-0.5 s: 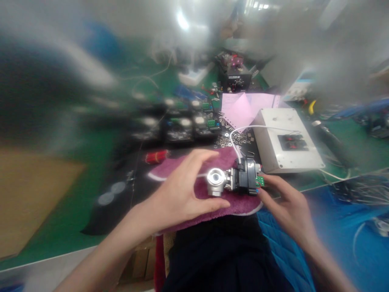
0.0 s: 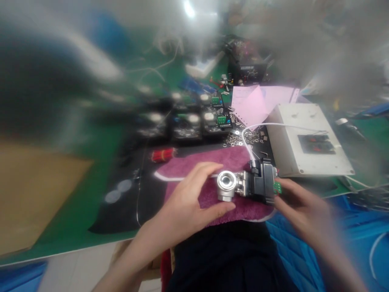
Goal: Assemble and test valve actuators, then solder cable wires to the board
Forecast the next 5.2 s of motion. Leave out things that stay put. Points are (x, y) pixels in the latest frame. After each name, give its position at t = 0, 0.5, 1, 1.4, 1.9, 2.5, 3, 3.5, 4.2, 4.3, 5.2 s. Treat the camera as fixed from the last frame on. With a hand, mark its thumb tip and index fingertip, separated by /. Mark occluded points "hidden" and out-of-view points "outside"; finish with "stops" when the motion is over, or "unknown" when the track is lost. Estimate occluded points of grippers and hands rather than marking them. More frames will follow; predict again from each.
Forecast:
black valve actuator with steel valve and white cable: (252, 183) (258, 198) (258, 190) (257, 188) (256, 186) (243, 173) (228, 162) (238, 177) (263, 174) (260, 175) (262, 181)
left hand: (231, 204)/(225, 169) (226, 207)/(225, 182) (228, 201)/(225, 174) (228, 199)/(225, 174) (229, 198)/(226, 174) (220, 189)/(215, 170) (213, 186)/(205, 174) (221, 202)/(212, 190) (245, 211)/(237, 168) (243, 212)/(235, 171) (258, 220)/(264, 142)
right hand: (273, 195)/(269, 184) (275, 206)/(275, 191) (275, 202)/(275, 188) (275, 198)/(273, 185) (275, 196)/(271, 186) (266, 180)/(276, 161) (247, 184)/(263, 157) (233, 195)/(254, 156) (247, 192)/(291, 155) (243, 196)/(290, 158) (270, 216)/(279, 167)

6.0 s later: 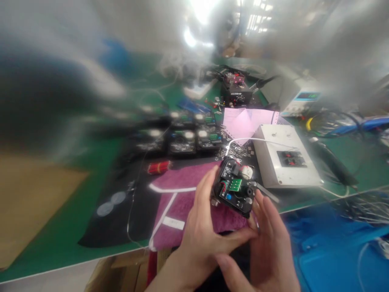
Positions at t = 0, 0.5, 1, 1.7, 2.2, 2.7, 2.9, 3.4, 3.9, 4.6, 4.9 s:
black valve actuator with steel valve and white cable: (235, 187) (217, 180) (227, 205) (215, 180) (210, 176) (223, 184) (221, 183) (222, 184) (224, 187) stops
right hand: (223, 248)/(267, 200) (238, 204)/(257, 168) (217, 232)/(247, 181) (213, 223)/(238, 196) (307, 151)/(306, 143) unknown

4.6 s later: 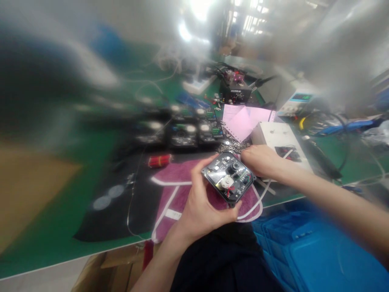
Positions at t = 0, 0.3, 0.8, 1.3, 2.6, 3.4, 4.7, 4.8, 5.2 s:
thin metal hex key: hidden hidden hidden (252, 162) (246, 192) (246, 194) (243, 186) (239, 187) (244, 192)
left hand: (238, 205)/(213, 159) (238, 204)/(214, 159) (237, 204)/(214, 159) (238, 202)/(213, 158) (242, 203)/(214, 159) (241, 205)/(212, 158) (240, 190)/(248, 197) (237, 190)/(245, 197) (237, 191)/(248, 196)
right hand: (246, 162)/(249, 164) (247, 162)/(249, 164) (248, 160)/(249, 161) (263, 165)/(259, 165) (256, 212)/(255, 204) (252, 210)/(258, 210) unknown

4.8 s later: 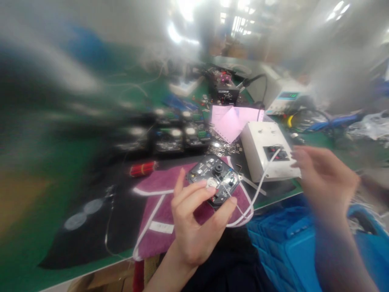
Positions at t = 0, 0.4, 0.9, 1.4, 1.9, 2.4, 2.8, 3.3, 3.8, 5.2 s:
black valve actuator with steel valve and white cable: (213, 179) (214, 179) (215, 179) (215, 181) (216, 182) (215, 182) (215, 183) (216, 183) (217, 184) (217, 187)
thin metal hex key: (226, 193) (231, 199) (227, 190) (234, 197) (233, 196) (233, 199) (233, 199) (236, 203) (236, 204) (235, 215)
left hand: (224, 196)/(232, 204) (224, 197)/(235, 203) (224, 198)/(234, 201) (230, 202)/(191, 171) (230, 204)/(189, 164) (230, 206)/(193, 166) (230, 206)/(194, 167) (231, 208)/(194, 167) (231, 209)/(194, 167) (233, 210)/(197, 170)
right hand: (293, 150)/(291, 143) (273, 131)/(273, 132) (265, 200)/(265, 186) (246, 215)/(244, 215) (245, 214)/(241, 216) (243, 218)/(243, 218) (244, 223)/(244, 222) (244, 222)/(248, 216) (245, 221)/(246, 221) (243, 227)/(249, 225)

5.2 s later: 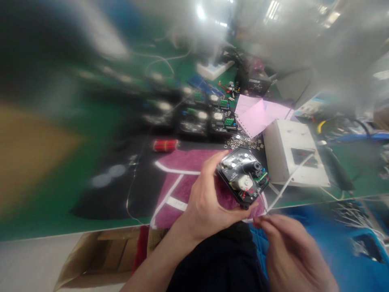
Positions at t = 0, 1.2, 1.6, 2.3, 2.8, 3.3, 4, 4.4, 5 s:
black valve actuator with steel valve and white cable: (243, 177) (244, 177) (243, 177) (244, 176) (242, 176) (244, 176) (243, 177) (238, 173) (235, 173)
thin metal hex key: (255, 208) (263, 200) (262, 199) (263, 200) (261, 200) (261, 201) (266, 200) (273, 184) (257, 187)
left hand: (254, 204)/(226, 155) (255, 206)/(227, 156) (255, 205)/(227, 156) (253, 203)/(226, 155) (251, 203)/(225, 156) (253, 203)/(226, 156) (253, 202)/(223, 155) (246, 198)/(220, 153) (244, 199)/(217, 152)
right hand: (261, 222)/(272, 221) (264, 219)/(265, 211) (271, 220)/(267, 214) (266, 220)/(271, 222) (267, 220)/(270, 228) (275, 215)/(274, 240) (271, 220)/(275, 227) (285, 214)/(290, 218) (343, 146)/(337, 145)

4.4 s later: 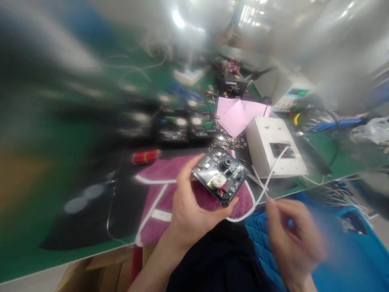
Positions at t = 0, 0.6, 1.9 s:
thin metal hex key: (255, 180) (240, 186) hidden
left hand: (231, 198)/(199, 158) (230, 199)/(196, 158) (219, 199)/(204, 158)
right hand: (268, 208)/(272, 211) (310, 137)/(306, 136) unknown

